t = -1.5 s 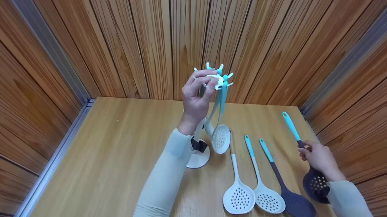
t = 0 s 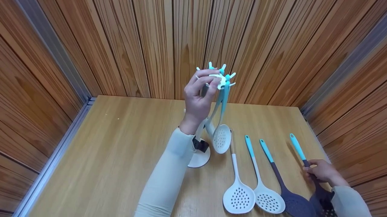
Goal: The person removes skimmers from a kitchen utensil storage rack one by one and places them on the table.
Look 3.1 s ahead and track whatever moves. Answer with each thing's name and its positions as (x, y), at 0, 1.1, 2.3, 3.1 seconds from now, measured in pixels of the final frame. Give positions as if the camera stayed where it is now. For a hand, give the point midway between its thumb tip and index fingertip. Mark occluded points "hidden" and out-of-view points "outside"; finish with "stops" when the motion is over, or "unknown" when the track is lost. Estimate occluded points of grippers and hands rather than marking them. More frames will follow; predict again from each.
dark skimmer with turquoise handle: (314, 178) (308, 181) stops
right hand: (307, 168) (302, 171) stops

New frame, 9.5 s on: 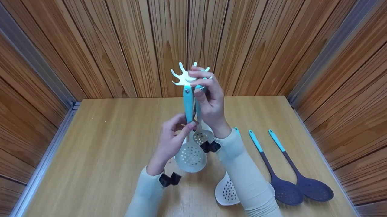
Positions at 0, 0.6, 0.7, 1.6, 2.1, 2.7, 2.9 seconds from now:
white skimmer with turquoise handle: (190, 132) (184, 133) (184, 134) (181, 133) (176, 136) (167, 142) (166, 145)
left hand: (197, 121) (189, 129) (188, 129) (186, 129) (181, 132) (172, 136) (172, 137)

